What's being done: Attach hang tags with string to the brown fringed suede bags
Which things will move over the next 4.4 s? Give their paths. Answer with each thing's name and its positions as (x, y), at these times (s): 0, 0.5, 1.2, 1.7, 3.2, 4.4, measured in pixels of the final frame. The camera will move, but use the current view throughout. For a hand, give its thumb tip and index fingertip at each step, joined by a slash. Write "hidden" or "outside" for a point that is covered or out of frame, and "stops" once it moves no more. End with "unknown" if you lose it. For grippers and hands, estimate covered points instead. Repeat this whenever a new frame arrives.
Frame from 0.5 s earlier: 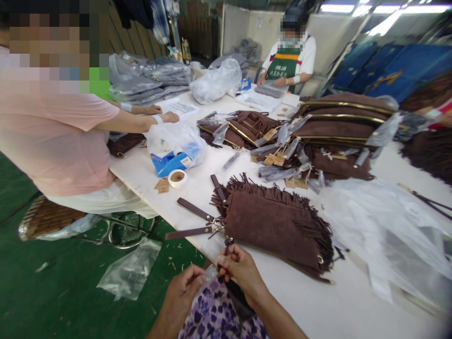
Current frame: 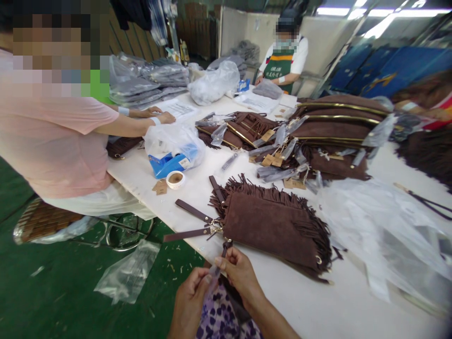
small clear plastic sleeve: (211, 280) (210, 274) (216, 278) (223, 264) (229, 262) (229, 262)
left hand: (211, 274)/(213, 277) (216, 263)/(218, 264) (223, 251)/(227, 257) (226, 247)/(228, 253) (226, 243)/(226, 242) (233, 238)/(231, 240)
right hand: (217, 257)/(227, 264) (229, 240)/(227, 252) (233, 243)/(228, 253) (233, 242)/(231, 250) (234, 246)/(230, 248) (236, 243)/(234, 243)

